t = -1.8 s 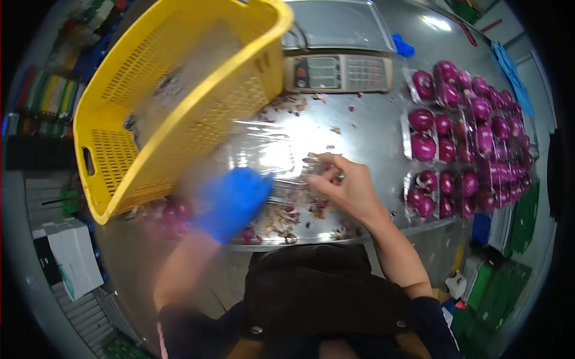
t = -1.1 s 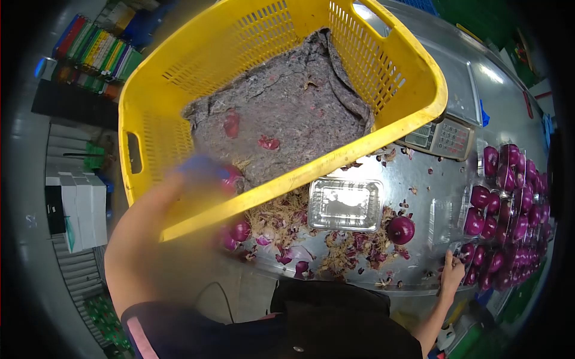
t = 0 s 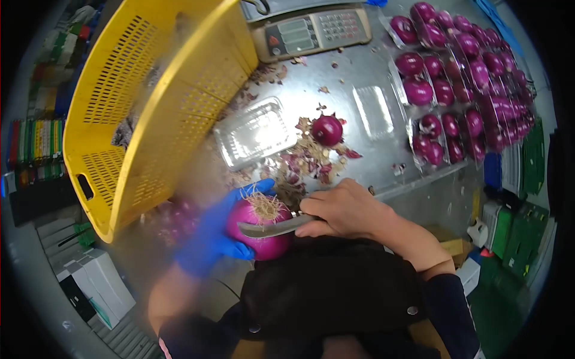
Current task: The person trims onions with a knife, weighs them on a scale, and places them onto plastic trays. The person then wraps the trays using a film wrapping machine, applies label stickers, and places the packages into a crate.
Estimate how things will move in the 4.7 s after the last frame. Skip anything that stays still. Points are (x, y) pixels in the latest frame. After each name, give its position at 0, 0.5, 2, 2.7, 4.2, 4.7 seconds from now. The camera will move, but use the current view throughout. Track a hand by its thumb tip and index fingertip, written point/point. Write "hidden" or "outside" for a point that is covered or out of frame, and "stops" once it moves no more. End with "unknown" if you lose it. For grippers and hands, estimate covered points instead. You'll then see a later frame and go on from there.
large red onion: (261, 226) (265, 245) (378, 135) (387, 114) outside outside
clear plastic tray: (374, 111) (374, 111) (374, 111) (357, 109) outside outside
curved knife: (280, 227) (321, 205) (409, 126) (405, 139) (380, 147) (385, 142)
left hand: (257, 261)/(263, 188) (269, 269)/(267, 207) (365, 175)/(362, 159) (340, 101)/(335, 101) outside outside
right hand: (299, 237)/(317, 213) (328, 214)/(337, 215) (380, 160)/(406, 118) (390, 140)/(391, 141) (371, 170)/(375, 167) (373, 171)/(383, 156)

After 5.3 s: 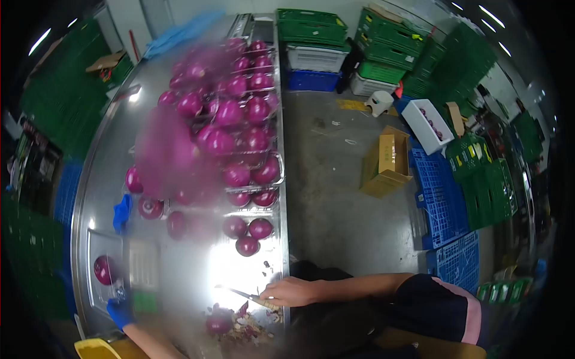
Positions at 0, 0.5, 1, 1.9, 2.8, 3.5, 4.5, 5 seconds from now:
large red onion: (105, 269) (86, 214) (165, 37) (207, 33) (221, 21) (221, 21) (224, 21) (260, 26)
clear plastic tray: (109, 278) (88, 225) (170, 40) (207, 36) (220, 21) (224, 15) (224, 16) (257, 23)
curved knife: (248, 296) (251, 279) hidden hidden hidden hidden hidden hidden
clear wrapping film: hidden hidden hidden hidden (242, 14) (239, 22) (223, 34) (257, 42)
left hand: (121, 296)/(122, 296) (93, 259)/(93, 248) (174, 41)/(172, 41) (210, 38)/(209, 39) (218, 27)/(218, 30) (232, 33)/(223, 27) (216, 20)/(216, 27) (251, 31)/(252, 35)
right hand: (271, 302)/(264, 297) (295, 245)/(289, 244) (342, 110)/(337, 110) (310, 47)/(308, 48) (248, 8)/(245, 8) (240, 11)/(235, 10) (222, 12)/(226, 16) (253, 18)/(255, 20)

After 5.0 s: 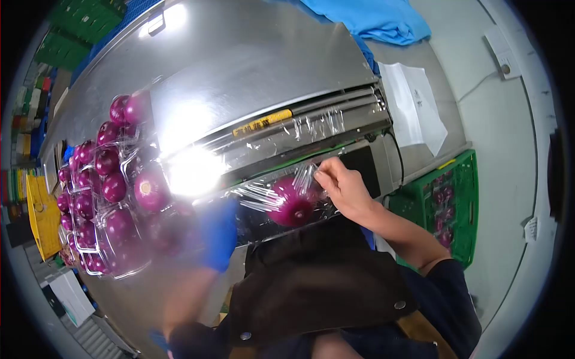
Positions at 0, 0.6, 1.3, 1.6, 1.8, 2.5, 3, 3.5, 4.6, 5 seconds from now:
large red onion: (293, 201) (297, 244) (365, 271) (423, 245) (426, 226) (408, 228) (456, 136) (448, 130) stops
clear plastic tray: (279, 202) (287, 249) (360, 265) (423, 226) (434, 219) (414, 223) (456, 128) (446, 123) stops
clear tray with two red onions: hidden hidden hidden hidden hidden hidden (138, 209) (138, 209) (72, 199) (231, 80)
clear wrapping film: (274, 190) (284, 135) stops
left hand: (228, 202)/(226, 205) (252, 250)/(254, 249) (397, 254)/(395, 246) (433, 245)/(427, 242) (427, 216)/(422, 222) (384, 209)/(387, 213) (374, 202)/(381, 204) (125, 277)/(119, 264) (77, 225)/(73, 206) (197, 105)/(200, 87)
right hand: (319, 173)/(324, 174) (330, 224)/(334, 227) (427, 228)/(415, 208) (454, 229)/(439, 225) (450, 227)/(437, 223) (430, 226)/(419, 230) (475, 134)/(463, 132) (455, 96)/(454, 89) (99, 162)/(96, 143) (281, 82)/(280, 60)

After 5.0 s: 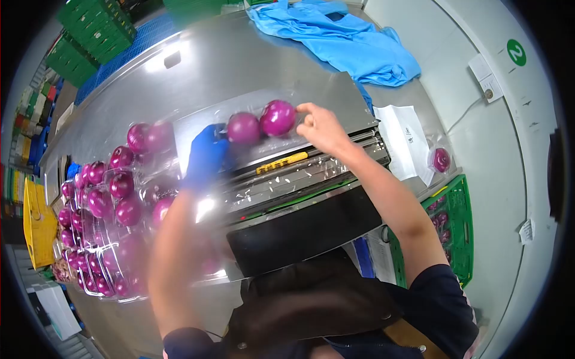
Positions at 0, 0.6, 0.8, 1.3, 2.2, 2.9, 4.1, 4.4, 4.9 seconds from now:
clear tray with two red onions: (261, 124) (268, 129) (268, 129) (295, 198) (312, 274) (370, 288) (425, 231) hidden hidden
clear wrapping film: (292, 181) (273, 192) (268, 146) (274, 186) (287, 176) stops
left hand: (224, 142)/(226, 127) (216, 221)/(223, 202) (126, 176)/(137, 158) (233, 199)/(233, 209) (272, 276)/(276, 277) (377, 274)/(381, 272) (356, 231)/(362, 226) (145, 273)/(135, 257) (145, 296)/(145, 292)
right hand: (302, 128)/(299, 108) (358, 175)/(350, 170) (406, 91)/(394, 85) (323, 151)/(337, 170) (345, 249)/(345, 251) (414, 255)/(409, 229) (433, 230)/(429, 236) (451, 163)/(445, 164) (115, 228)/(112, 224)

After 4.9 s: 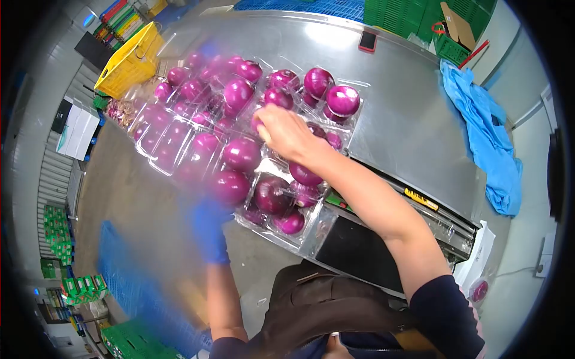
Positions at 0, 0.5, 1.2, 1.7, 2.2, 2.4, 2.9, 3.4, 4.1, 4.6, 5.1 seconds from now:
clear tray with two red onions: (235, 171) (234, 173) (399, 155) (432, 166) (432, 166) (432, 166) (410, 250) (381, 280) (370, 335) (404, 350) (409, 358)
clear wrapping film: (399, 212) (399, 212) (399, 212) (399, 212) (423, 187) (405, 147) (397, 231) (370, 276) (410, 214) stops
left hand: (212, 201)/(213, 196) (210, 200)/(218, 200) (351, 128)/(350, 134) (352, 169)/(386, 168) (370, 131)/(373, 118) (405, 115)/(398, 95) (388, 215)/(381, 216) (332, 235)/(326, 248) (374, 285)/(366, 291) (423, 346)/(422, 344) (425, 338)/(419, 342)
right hand: (263, 126)/(262, 120) (232, 130)/(230, 129) (434, 128)/(434, 127) (471, 221)/(468, 208) (518, 219)/(516, 211) (460, 154)/(463, 147) (447, 258)/(432, 267) (440, 278)/(433, 294) (381, 314)/(371, 309) (427, 318)/(421, 311) outside/(424, 355)

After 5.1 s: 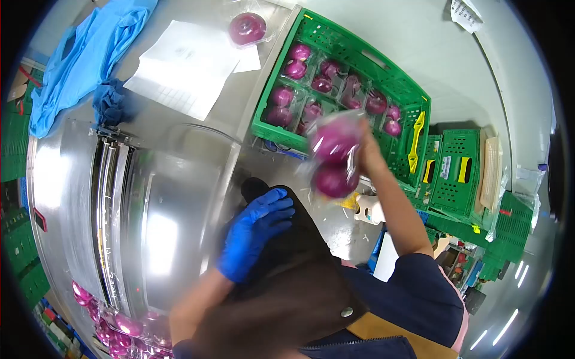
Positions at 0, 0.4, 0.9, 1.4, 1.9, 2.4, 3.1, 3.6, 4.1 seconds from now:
clear tray with two red onions: (337, 157) (359, 137) (348, 122) hidden hidden hidden hidden hidden hidden
clear tray with two red onions: hidden hidden hidden (105, 342) (115, 331) (102, 351) (66, 263) (66, 263) (90, 290)
clear wrapping film: (126, 226) (126, 226) (126, 226) (126, 226) (126, 226) (126, 226) (126, 226) (79, 270) (115, 270)
left hand: (265, 206)/(281, 197) (219, 209)/(234, 199) (190, 226)/(203, 211) outside (135, 344)/(133, 342) outside (108, 306)/(94, 295) (89, 349)/(84, 340) (86, 311)/(90, 300)
right hand: (358, 120)/(340, 124) (378, 122)/(371, 133) (354, 108)/(345, 113) (300, 40)/(299, 28) (92, 320)/(90, 320) (83, 333)/(77, 331) (88, 191)/(70, 206) (25, 248)/(24, 240) (64, 257)/(81, 247)

